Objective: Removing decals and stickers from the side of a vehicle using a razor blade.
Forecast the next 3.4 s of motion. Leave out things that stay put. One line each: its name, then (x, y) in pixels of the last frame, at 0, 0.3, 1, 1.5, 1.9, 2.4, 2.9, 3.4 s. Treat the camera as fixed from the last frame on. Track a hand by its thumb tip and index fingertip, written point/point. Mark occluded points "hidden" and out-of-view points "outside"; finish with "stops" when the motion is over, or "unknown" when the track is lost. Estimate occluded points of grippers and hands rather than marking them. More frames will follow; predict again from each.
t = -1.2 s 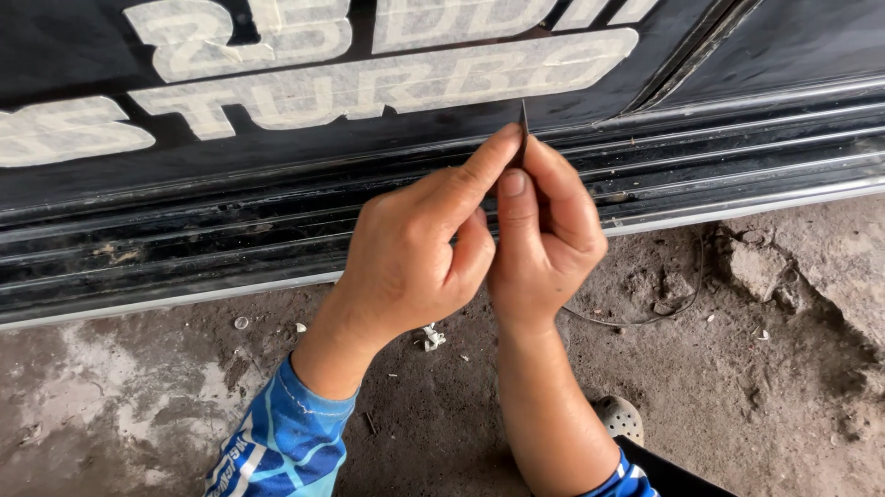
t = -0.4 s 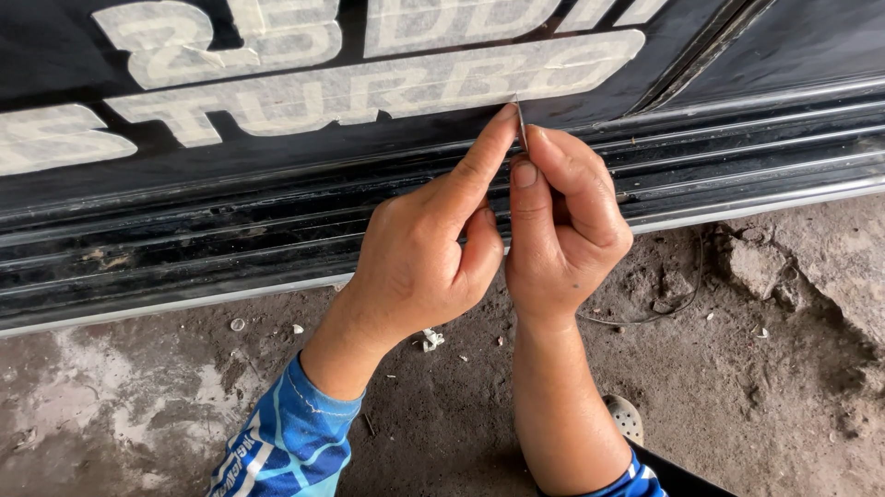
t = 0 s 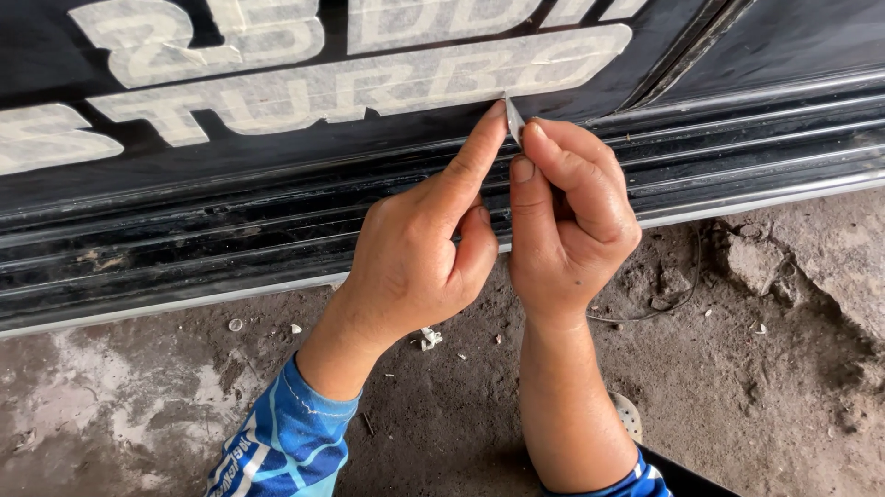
small metal razor blade: (514, 120) (516, 123) (542, 120) (532, 119) (537, 123) (529, 121) (518, 191) hidden
left hand: (476, 205)/(492, 112) (477, 206)/(495, 107) (473, 205)/(495, 118) (466, 207)/(501, 105) (453, 203)/(494, 122) (460, 203)/(502, 105) (450, 229)/(490, 185) (383, 293)/(387, 274)
right hand: (522, 154)/(528, 144) (527, 154)/(534, 137) (558, 143)/(567, 120) (546, 140)/(547, 128) (553, 141)/(557, 120) (542, 137)/(540, 127) (541, 193)/(536, 193) (525, 298)/(488, 275)

